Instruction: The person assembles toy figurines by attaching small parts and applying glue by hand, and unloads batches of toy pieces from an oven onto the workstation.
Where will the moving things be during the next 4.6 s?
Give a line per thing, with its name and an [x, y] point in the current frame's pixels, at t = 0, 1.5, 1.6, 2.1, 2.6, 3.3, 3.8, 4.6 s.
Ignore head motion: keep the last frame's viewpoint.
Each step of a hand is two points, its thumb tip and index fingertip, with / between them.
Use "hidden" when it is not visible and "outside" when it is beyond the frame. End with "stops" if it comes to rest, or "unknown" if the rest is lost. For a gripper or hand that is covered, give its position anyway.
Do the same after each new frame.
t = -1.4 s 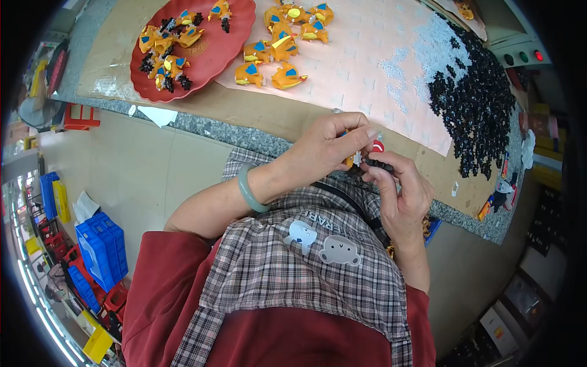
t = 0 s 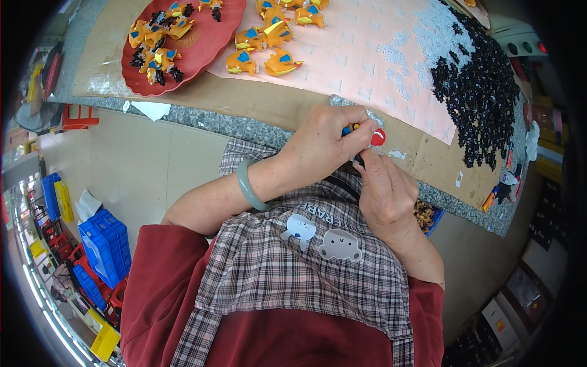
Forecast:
orange dragon figurine: [350, 131] hidden [205, 24] stops
orange dragon figurine: [282, 63] [282, 63] [282, 63] [298, 63] [349, 97] [349, 108] [346, 118] [342, 133]
small black plastic part: hidden [432, 126] [432, 126] [432, 126] [432, 125] [400, 139] [393, 141] [407, 142]
left hand: [374, 127]/[362, 134] [275, 79]/[290, 53] [276, 78]/[291, 54] [297, 72]/[312, 45] [337, 91]/[357, 80] [342, 94]/[371, 101] [344, 94]/[368, 102] [361, 106]/[374, 119]
right hand: [361, 166]/[364, 145] [438, 135]/[446, 112] [435, 133]/[440, 111] [430, 131]/[436, 117] [434, 131]/[439, 121] [401, 142]/[398, 134] [394, 143]/[391, 134] [403, 147]/[402, 138]

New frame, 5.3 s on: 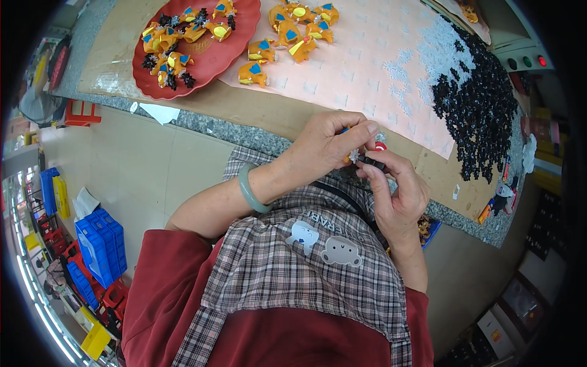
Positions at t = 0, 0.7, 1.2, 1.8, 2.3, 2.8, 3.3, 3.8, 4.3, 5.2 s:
orange dragon figurine: [347, 145] [351, 138] [316, 114] [251, 71] [199, 45] stops
orange dragon figurine: [320, 31] [320, 31] [320, 31] [320, 31] [320, 31] [320, 31] [336, 33] [343, 45] [358, 83] [339, 103]
small black plastic part: [372, 162] [362, 168] [343, 142] hidden hidden hidden hidden hidden hidden hidden
small black plastic part: hidden hidden hidden hidden [453, 141] [452, 142] [453, 150] [448, 151] [419, 156] [389, 155]
left hand: [373, 125]/[372, 149] [376, 133]/[367, 140] [348, 116]/[346, 116] [217, 20]/outside [301, 54]/[313, 37] [302, 53]/[315, 39] [321, 55]/[329, 31] [335, 54]/[341, 37] [356, 105]/[364, 52] [335, 94]/[358, 86]
right hand: [362, 166]/[370, 155] [364, 172]/[365, 152] [369, 167]/[372, 150] [454, 143]/[457, 134] [458, 152]/[458, 145] [451, 149]/[459, 143] [450, 149]/[455, 144] [448, 152]/[448, 146] [418, 158]/[418, 148] [394, 159]/[391, 148]

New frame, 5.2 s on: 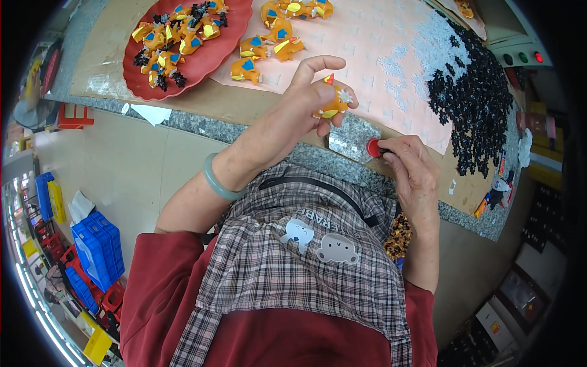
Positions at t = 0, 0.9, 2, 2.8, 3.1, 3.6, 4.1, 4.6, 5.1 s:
orange dragon figurine: [334, 99] [349, 144] [346, 130] [335, 104] [136, 13] hidden hidden hidden hidden
orange dragon figurine: [288, 48] [288, 48] [288, 48] [288, 48] [288, 48] [291, 47] [319, 54] [347, 109] [342, 119]
small black plastic part: [385, 151] [403, 154] [361, 164] [338, 137] hidden hidden hidden hidden hidden
small black plastic part: hidden hidden hidden hidden hidden [440, 126] [441, 135] [417, 147] [386, 150]
left hand: [330, 91]/[353, 82] [364, 107]/[368, 134] [373, 127]/[365, 136] [342, 108]/[336, 105] [149, 13]/[146, 3] [279, 47]/[292, 28] [309, 63]/[319, 42] [343, 107]/[362, 89] [346, 121]/[364, 100]
right hand: [390, 155]/[386, 144] [397, 157]/[394, 147] [359, 171]/[365, 151] [367, 160]/[372, 140] [443, 132]/[447, 126] [445, 130]/[448, 123] [442, 140]/[446, 132] [417, 151]/[416, 141] [389, 154]/[385, 143]

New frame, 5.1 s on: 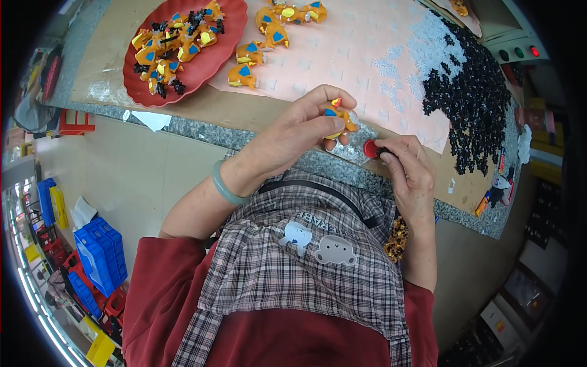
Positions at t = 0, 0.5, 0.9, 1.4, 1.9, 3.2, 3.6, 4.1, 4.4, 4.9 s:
orange dragon figurine: [338, 122] [341, 129] [345, 147] [343, 143] [339, 134] [137, 44] stops
orange dragon figurine: [315, 12] [315, 12] [315, 12] [315, 12] [315, 12] [315, 12] [315, 12] [339, 39] [341, 43] [325, 52]
small black plastic part: [382, 151] [381, 153] [401, 152] [372, 161] [362, 160] hidden hidden hidden hidden hidden
small black plastic part: hidden hidden hidden hidden hidden hidden [429, 121] [427, 128] [423, 131] [401, 145]
left hand: [342, 124]/[359, 102] [347, 117]/[370, 115] [361, 121]/[373, 133] [364, 123]/[369, 138] [366, 125]/[369, 140] [227, 23]/outside [299, 18]/outside [328, 37]/[331, 26] [334, 46]/[338, 37] [321, 54]/[332, 41]
right hand: [386, 155]/[382, 144] [386, 157]/[381, 147] [394, 159]/[392, 148] [361, 165]/[368, 151] [356, 166]/[362, 151] [432, 115]/[441, 108] [431, 128]/[438, 119] [425, 132]/[430, 125] [427, 133]/[428, 126] [401, 150]/[398, 139]

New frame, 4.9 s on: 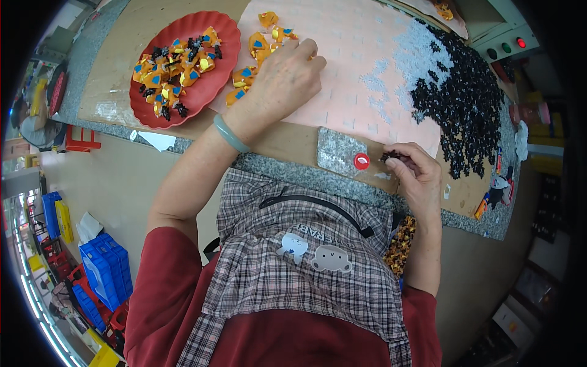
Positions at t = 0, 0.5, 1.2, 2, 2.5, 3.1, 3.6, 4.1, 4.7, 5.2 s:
orange dragon figurine: [313, 73] [295, 86] [327, 145] [329, 173] [323, 155] [334, 157] [215, 75] hidden hidden hidden
orange dragon figurine: [237, 96] [237, 96] [237, 96] [237, 96] [237, 96] [237, 96] [237, 96] [237, 96] [237, 96] [270, 92]
small black plastic part: [392, 156] [372, 165] [377, 167] [355, 173] [347, 179] [344, 179] [250, 73] hidden hidden hidden
left hand: [311, 75]/[321, 62] [306, 87]/[307, 76] [340, 146]/[350, 134] [351, 139]/[346, 166] [350, 144]/[340, 161] [353, 146]/[340, 155] [238, 65]/[234, 60] [244, 134]/[255, 111] [266, 125]/[270, 92] [283, 93]/[298, 73]
right hand: [392, 160]/[388, 151] [377, 167]/[372, 158] [381, 168]/[377, 160] [352, 176]/[353, 168] [348, 184]/[348, 173] [349, 185]/[346, 168] [387, 151]/[390, 140] [419, 119]/[429, 114] [424, 130]/[429, 123] [431, 136]/[434, 124]

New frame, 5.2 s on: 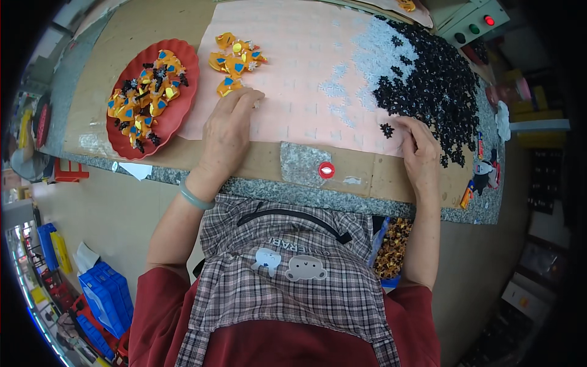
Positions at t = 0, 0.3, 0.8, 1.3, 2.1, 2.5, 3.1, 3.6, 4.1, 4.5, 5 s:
orange dragon figurine: [228, 117] [245, 112] [286, 152] [272, 157] [275, 162] [278, 176] [281, 190] hidden hidden hidden hidden
small black plastic part: [387, 130] [383, 127] [370, 153] [341, 171] [354, 167] [330, 177] [309, 187] [301, 190] [302, 191] [298, 186] [314, 186]
left hand: [245, 111]/[256, 91] [245, 118]/[249, 94] [291, 150]/[305, 134] [293, 157]/[302, 143] [287, 152]/[304, 140] [288, 144]/[307, 156] [299, 152]/[303, 174] [302, 154]/[296, 163] [308, 152]/[299, 164] [301, 147]/[297, 163] [297, 154]/[302, 159]
right hand: [401, 132]/[402, 119] [390, 132]/[394, 125] [373, 152]/[373, 145] [348, 172]/[341, 163] [356, 169]/[351, 162] [330, 178]/[326, 169] [306, 191]/[307, 177] [309, 193]/[303, 179] [308, 193]/[306, 176] [308, 191]/[302, 177] [315, 182]/[308, 164]

